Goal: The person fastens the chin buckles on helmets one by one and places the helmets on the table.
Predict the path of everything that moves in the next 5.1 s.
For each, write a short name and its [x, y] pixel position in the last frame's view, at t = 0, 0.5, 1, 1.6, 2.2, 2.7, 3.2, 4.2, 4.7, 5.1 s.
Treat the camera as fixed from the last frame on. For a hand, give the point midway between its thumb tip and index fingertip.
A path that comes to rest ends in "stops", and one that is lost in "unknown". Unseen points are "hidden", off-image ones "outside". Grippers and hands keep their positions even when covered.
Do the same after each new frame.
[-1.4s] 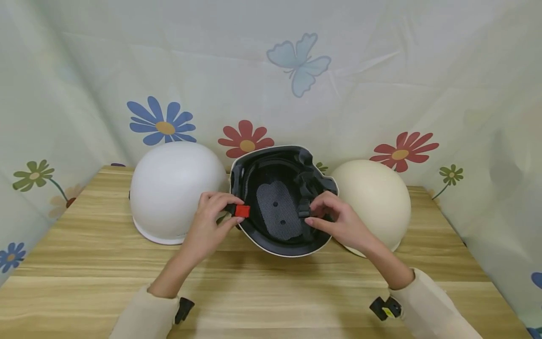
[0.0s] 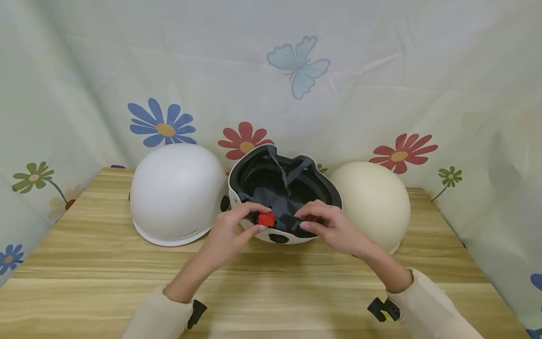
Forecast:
left hand: [263, 219] [269, 223] [263, 223] [265, 221] [269, 222] [264, 216] [258, 213] [240, 224] stops
right hand: [293, 223] [291, 227] [290, 227] [290, 223] [288, 221] [289, 217] [299, 224] [296, 241] [292, 239] [291, 226]

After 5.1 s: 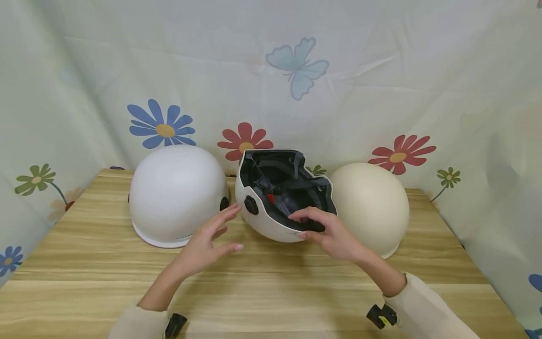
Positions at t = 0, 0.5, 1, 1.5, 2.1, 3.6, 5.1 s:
white helmet with red buckle: [285, 196] [273, 197] [276, 195] [279, 193] [282, 192] [283, 198] [275, 211]
right hand: [289, 226] [292, 202] [300, 199] [307, 197] [312, 192] [320, 198] [312, 222]

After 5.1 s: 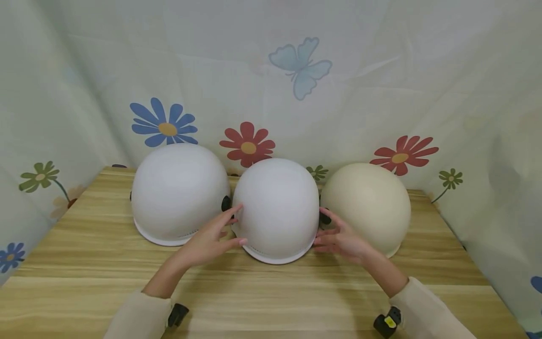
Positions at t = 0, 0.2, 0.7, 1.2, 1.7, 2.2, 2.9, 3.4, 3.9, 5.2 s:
right hand: [313, 222] [314, 221] [313, 216] [312, 213] [312, 214] [303, 223] [270, 239] [250, 245] [233, 239] [208, 209]

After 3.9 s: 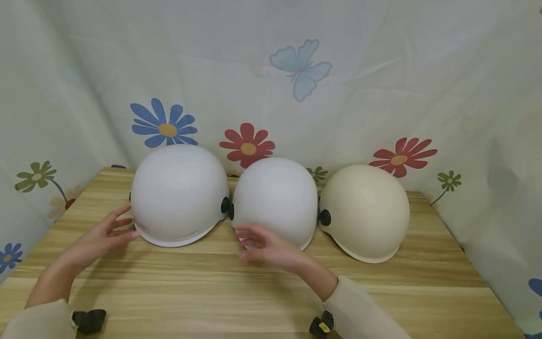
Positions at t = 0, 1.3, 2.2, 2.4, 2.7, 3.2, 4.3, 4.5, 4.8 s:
white helmet with red buckle: [180, 195] [180, 195] [180, 194] [179, 195] [177, 197] [170, 190] [177, 186] [180, 186] [183, 186]
left hand: [132, 216] [134, 212] [134, 213] [132, 214] [131, 215] [123, 207] [133, 187] [141, 188] [146, 187]
right hand: [233, 239] [208, 210] [206, 206] [207, 206] [206, 207] [210, 205] [219, 201] stops

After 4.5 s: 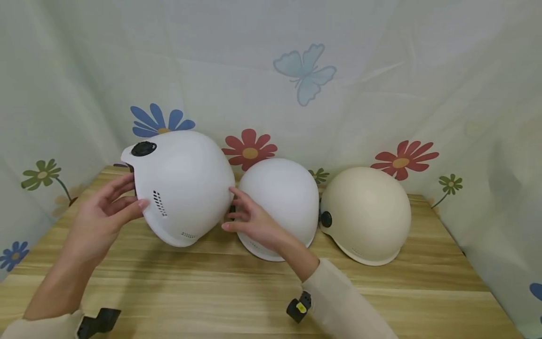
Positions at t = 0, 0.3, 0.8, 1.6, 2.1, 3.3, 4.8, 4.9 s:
white helmet with red buckle: [182, 186] [186, 186] [191, 187] [195, 196] [177, 202] [175, 212] stops
left hand: [143, 188] [148, 187] [157, 191] [170, 223] [185, 245] [158, 215] [112, 190] [112, 191]
right hand: [222, 203] [225, 204] [226, 204] [230, 203] [229, 198] [230, 213] stops

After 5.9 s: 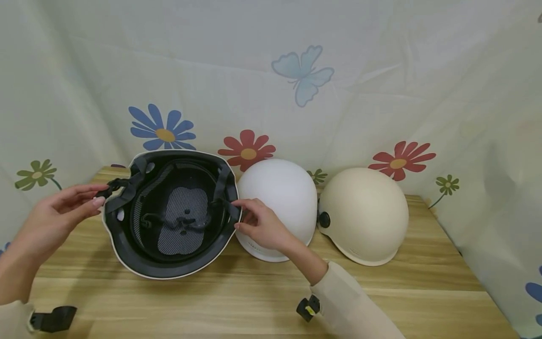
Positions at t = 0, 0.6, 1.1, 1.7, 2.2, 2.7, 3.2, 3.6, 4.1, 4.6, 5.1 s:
left hand: [106, 193] [109, 196] [110, 195] [113, 196] [120, 199] [118, 203] [115, 208] [117, 210] [117, 214] [120, 223] [122, 228]
right hand: [230, 215] [230, 215] [230, 215] [228, 216] [226, 218] [225, 212] [222, 200] [212, 203] [195, 216] [192, 222] [189, 228]

